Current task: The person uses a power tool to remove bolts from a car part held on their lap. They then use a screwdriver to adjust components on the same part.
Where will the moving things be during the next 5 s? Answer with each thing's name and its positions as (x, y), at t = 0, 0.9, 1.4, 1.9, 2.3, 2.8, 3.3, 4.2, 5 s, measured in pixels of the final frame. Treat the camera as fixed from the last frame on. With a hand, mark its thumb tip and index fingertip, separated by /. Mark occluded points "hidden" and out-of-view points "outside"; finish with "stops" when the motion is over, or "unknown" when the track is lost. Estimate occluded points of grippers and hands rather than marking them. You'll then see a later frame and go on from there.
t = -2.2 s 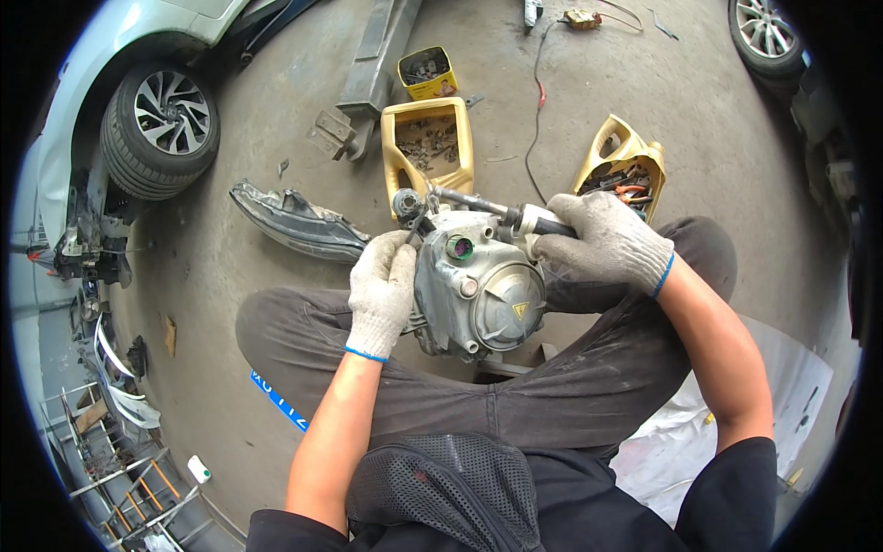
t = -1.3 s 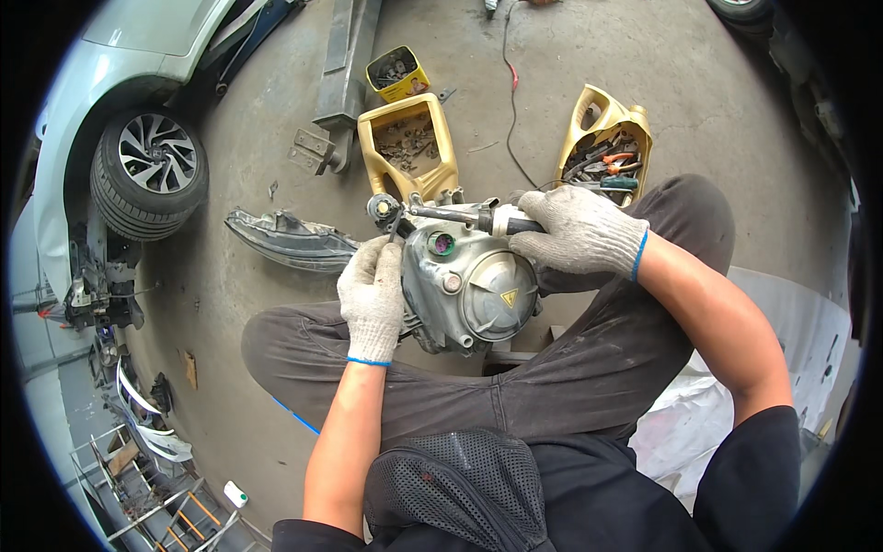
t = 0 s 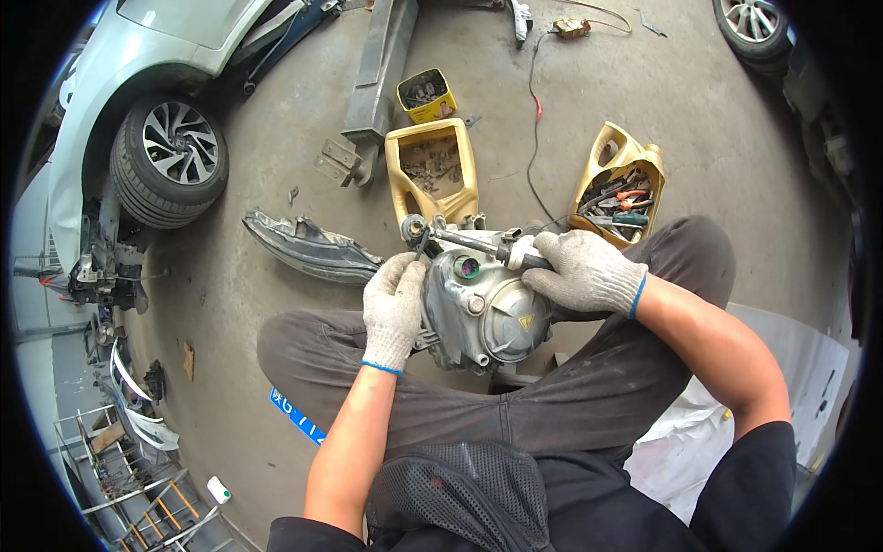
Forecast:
soldering iron with black handle: (510, 254) (511, 250) (512, 244) (512, 233) stops
right hand: (530, 278)/(552, 260) (532, 272)/(554, 253) (540, 255)/(548, 232) (542, 247)/(545, 225) stops

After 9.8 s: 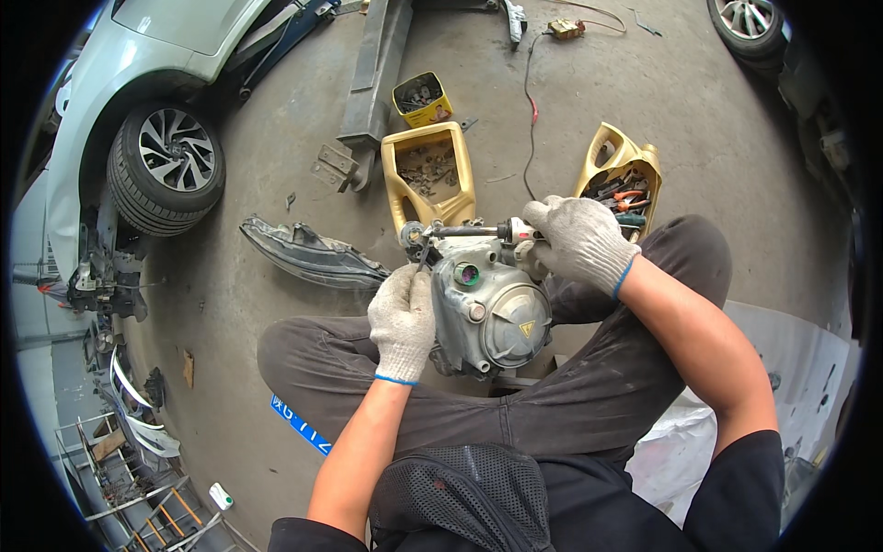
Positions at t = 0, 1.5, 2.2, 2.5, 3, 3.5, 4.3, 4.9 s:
soldering iron with black handle: (509, 230) (509, 232) (509, 205) (504, 211) (503, 194) (504, 193) (500, 186) (490, 181)
right hand: (538, 244)/(541, 226) (542, 243)/(538, 225) (545, 208)/(535, 187) (539, 209)/(530, 190) (534, 187)/(528, 174) (530, 184)/(525, 174) (529, 174)/(517, 165) (520, 165)/(507, 157)

